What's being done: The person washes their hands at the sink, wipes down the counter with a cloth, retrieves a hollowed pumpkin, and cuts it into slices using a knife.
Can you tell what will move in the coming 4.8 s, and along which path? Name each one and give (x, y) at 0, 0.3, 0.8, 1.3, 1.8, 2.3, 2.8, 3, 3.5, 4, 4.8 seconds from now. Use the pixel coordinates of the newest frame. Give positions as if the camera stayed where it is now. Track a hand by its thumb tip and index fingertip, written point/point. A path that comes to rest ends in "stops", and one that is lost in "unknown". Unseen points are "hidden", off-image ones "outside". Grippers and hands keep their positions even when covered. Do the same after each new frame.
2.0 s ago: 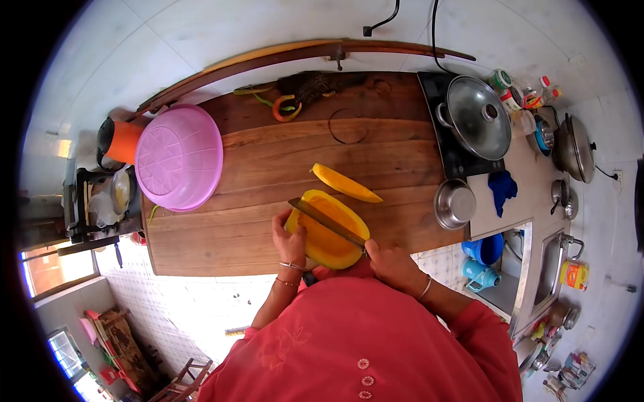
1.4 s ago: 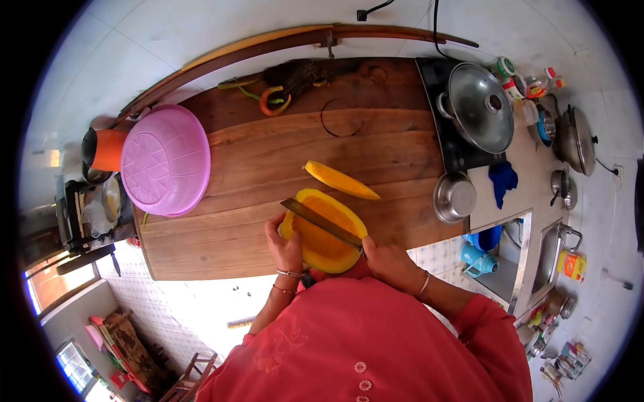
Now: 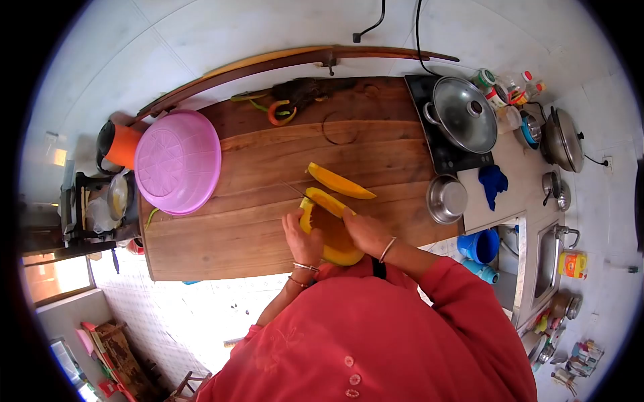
kitchen knife: (322, 204) (322, 200) (323, 202) (321, 204) (307, 199) (285, 203) (333, 220) (345, 218) (348, 212) (343, 208) (322, 228)
hollowed pumpkin half: (331, 229) (334, 229) (338, 234) (333, 239) (331, 235) (329, 228) (330, 225) (332, 221) (338, 215) (329, 224) (319, 234)
left hand: (311, 229)/(303, 214) (315, 228)/(307, 210) (327, 237)/(321, 218) (325, 243)/(318, 225) (323, 246)/(313, 228) (311, 239)/(300, 223) (309, 236)/(300, 219) (311, 235)/(303, 216) (317, 225)/(310, 205) (303, 227)/(293, 210) (303, 246)/(285, 227)
right hand: (353, 227)/(352, 219) (355, 226)/(355, 218) (356, 228)/(356, 220) (350, 230)/(350, 221) (344, 220)/(341, 213) (328, 232)/(327, 221) (371, 250)/(374, 241) (384, 256)/(389, 246) (386, 239)/(387, 232) (376, 230)/(376, 224) (371, 256)/(372, 248)

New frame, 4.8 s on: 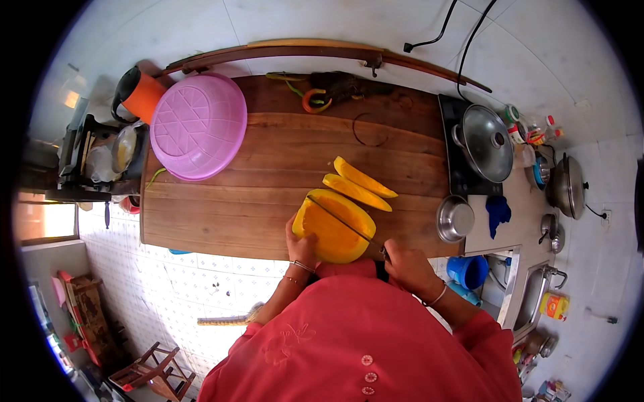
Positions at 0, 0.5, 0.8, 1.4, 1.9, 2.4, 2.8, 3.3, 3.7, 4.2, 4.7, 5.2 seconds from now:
kitchen knife: (344, 221) (340, 222) (341, 221) (338, 217) (335, 213) (339, 219) (356, 234) (336, 222) (328, 211) (323, 206) (316, 200) (326, 211)
hollowed pumpkin half: (334, 227) (334, 226) (334, 226) (335, 224) (332, 224) (333, 225) (323, 223) (321, 222) (318, 221) (312, 225) (312, 216) (317, 229)
right hand: (388, 257)/(390, 249) (384, 258)/(384, 249) (383, 257)/(383, 249) (380, 251)/(380, 243) (376, 242)/(376, 236) (373, 248)/(374, 243) (397, 264)/(398, 257) (380, 248)/(380, 243) (370, 236)/(370, 232) (370, 239)/(370, 233) (362, 225)/(363, 221) (371, 240)/(371, 236)

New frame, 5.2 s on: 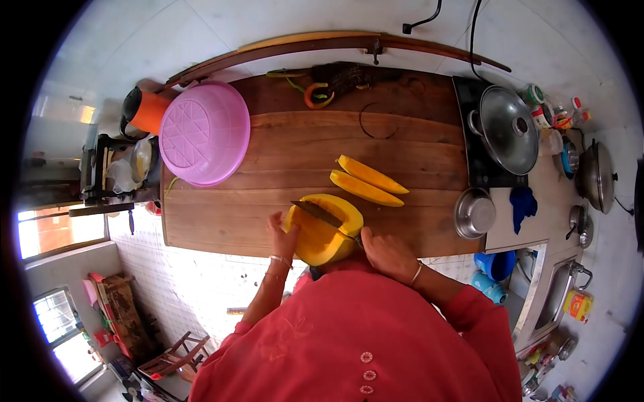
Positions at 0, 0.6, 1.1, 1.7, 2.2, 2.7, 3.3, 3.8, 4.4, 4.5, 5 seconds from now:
kitchen knife: (325, 217) (312, 218) (311, 227) (298, 211) (300, 205) (330, 201) (330, 222) (300, 240) (291, 240) stops
hollowed pumpkin half: (323, 230) (314, 227) (314, 228) (302, 229) (299, 230) (299, 223) (298, 235) (307, 230) stops
left hand: (295, 227)/(288, 219) (340, 254)/(323, 240) (324, 258)/(314, 244) (299, 257)/(297, 239) (303, 258)/(298, 240) (337, 248)/(325, 236) (297, 250)/(276, 234) (285, 232)/(276, 231) stops
right hand: (371, 246)/(373, 241) (360, 240)/(361, 235) (366, 242)/(368, 238) (351, 227)/(350, 223) (344, 218)/(343, 213) (374, 240)/(377, 233) (367, 269)/(375, 262) (343, 278)/(346, 269) (335, 274)/(338, 267) (334, 275)/(338, 267) (330, 274)/(334, 266)

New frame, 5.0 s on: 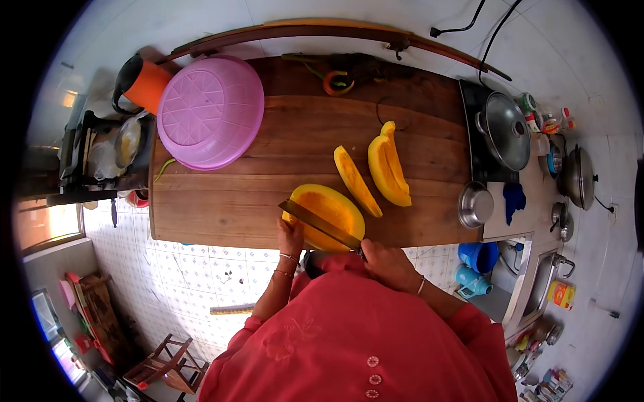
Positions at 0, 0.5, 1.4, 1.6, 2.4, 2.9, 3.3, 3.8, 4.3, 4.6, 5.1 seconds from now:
kitchen knife: (320, 225) (321, 221) (324, 205) (332, 202) (328, 190) (331, 195) (339, 194) (329, 187) (334, 184) (325, 184) (328, 183)
hollowed pumpkin half: (324, 217) (325, 216) (325, 214) (327, 211) (328, 212) (327, 207) (336, 216) (319, 199) (327, 206) stops
left hand: (300, 220)/(288, 220) (300, 220)/(289, 220) (301, 214)/(288, 214) (303, 212)/(288, 206) (309, 210)/(293, 203) (304, 205)/(284, 195) (312, 210)/(299, 203) (339, 229)/(332, 209) (359, 237)/(359, 231) (360, 234)/(362, 228) (354, 241)/(355, 228)
right hand: (366, 259)/(370, 250) (369, 255)/(370, 246) (367, 234)/(366, 227) (370, 231)/(370, 223) (369, 223)/(367, 213) (368, 227)/(369, 218) (380, 235)/(379, 222) (363, 225)/(365, 216) (373, 216)/(375, 205) (367, 222)/(368, 208) (357, 215)/(359, 205)

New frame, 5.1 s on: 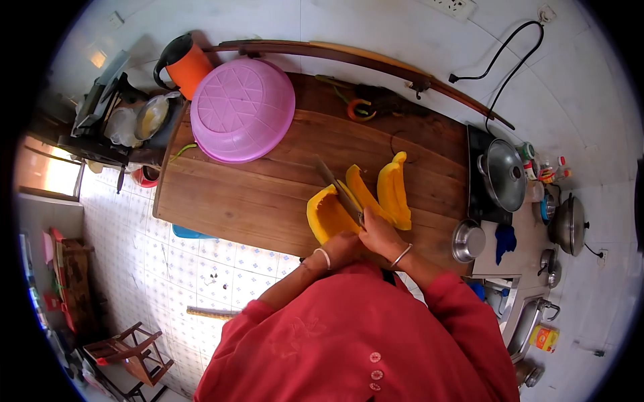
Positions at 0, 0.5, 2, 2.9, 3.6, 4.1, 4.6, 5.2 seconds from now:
kitchen knife: (342, 194) (349, 202) (343, 215) (344, 220) (349, 205) (349, 227) (330, 230) (330, 230)
hollowed pumpkin half: (333, 215) (344, 225) (348, 225) (340, 235) (329, 228) (318, 225) stops
left hand: (356, 252)/(359, 241) (331, 217)/(325, 204) (335, 236)/(325, 215) (320, 229)/(312, 213) (308, 219)/(296, 210) (295, 226)/(286, 218) (295, 225)/(287, 227) (296, 224)/(286, 227)
right hand: (364, 226)/(367, 218) (373, 241)/(378, 232) (372, 252)/(373, 237) (378, 248)/(379, 244) (381, 241)/(384, 233) (383, 262)/(386, 253) (378, 262)/(381, 253) (378, 255)/(379, 247)

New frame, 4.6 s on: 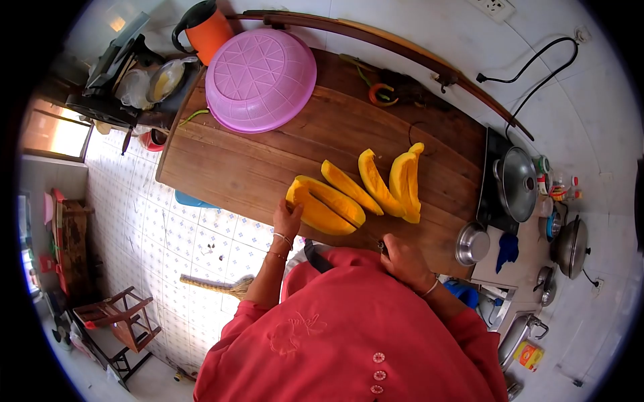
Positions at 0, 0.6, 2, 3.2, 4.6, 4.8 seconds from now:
kitchen knife: (337, 213) (337, 212) (330, 199) (328, 191) (313, 182) (315, 181)
hollowed pumpkin half: (325, 206) (326, 207) (321, 207) (325, 196) (304, 182) (302, 179)
left hand: (300, 203)/(292, 204) (302, 203)/(291, 204) (302, 197)/(292, 196) (337, 229)/(324, 201) (310, 199)/(307, 176) (304, 193)/(302, 171)
right hand: (382, 253)/(387, 244) (384, 245)/(386, 237) (370, 231)/(372, 227) (365, 226)/(367, 220) (354, 214)/(356, 207) (352, 212)/(353, 204)

